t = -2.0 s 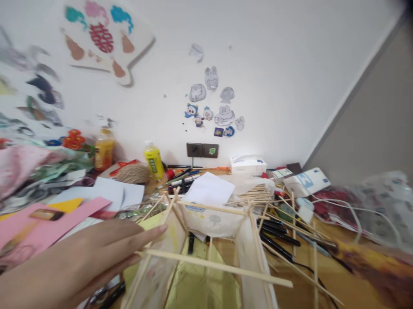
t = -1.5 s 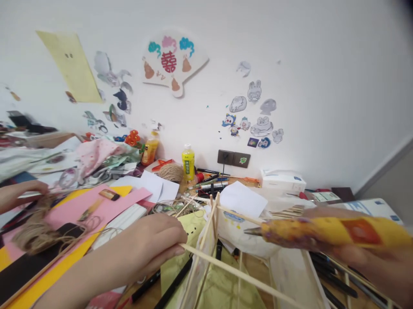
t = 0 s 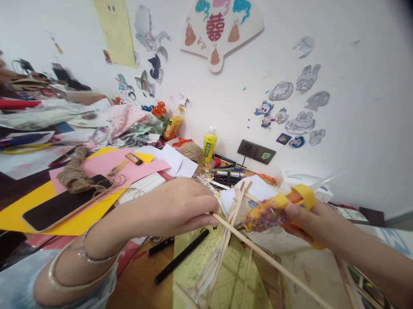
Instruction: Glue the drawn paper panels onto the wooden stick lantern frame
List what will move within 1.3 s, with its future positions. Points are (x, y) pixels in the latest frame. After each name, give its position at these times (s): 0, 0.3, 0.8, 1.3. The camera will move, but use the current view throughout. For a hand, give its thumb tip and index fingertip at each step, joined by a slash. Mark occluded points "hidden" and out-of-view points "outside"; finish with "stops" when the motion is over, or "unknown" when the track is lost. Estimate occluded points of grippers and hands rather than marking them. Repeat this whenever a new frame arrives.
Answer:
right hand: (281, 204)/(283, 220) (280, 205)/(285, 220) (281, 206)/(289, 223) (281, 209)/(294, 229)

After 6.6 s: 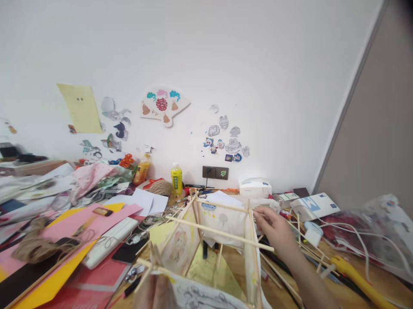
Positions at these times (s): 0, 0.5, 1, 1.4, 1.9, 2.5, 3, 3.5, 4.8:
wooden stick lantern with drawn paper panels: (208, 253) (190, 231) (196, 234) (200, 237) (203, 235) (194, 238) (204, 234) (207, 229) (203, 234)
right hand: (253, 213)/(251, 220) (237, 204)/(233, 204) (229, 272)/(231, 265) (217, 283)/(221, 292) (220, 282)/(221, 283) (217, 286)/(222, 289) (231, 274)/(231, 277) (242, 274)/(237, 271) (238, 277)/(235, 267)

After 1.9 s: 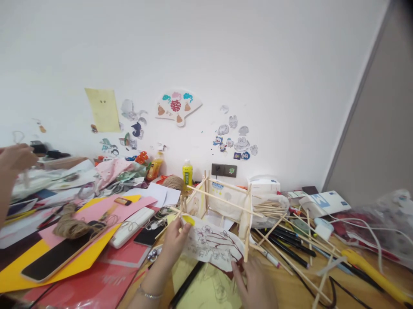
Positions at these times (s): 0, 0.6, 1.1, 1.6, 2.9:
wooden stick lantern with drawn paper panels: (216, 221) (208, 225) (218, 220) (221, 215) (218, 219)
left hand: (189, 221)/(190, 223) (190, 237)/(186, 230) (195, 229)/(186, 215) (210, 249)/(214, 246) (190, 242)/(184, 224)
right hand: (234, 263)/(234, 267) (230, 269)/(235, 272) (245, 255)/(244, 260) (255, 253)/(250, 254) (252, 256)/(248, 250)

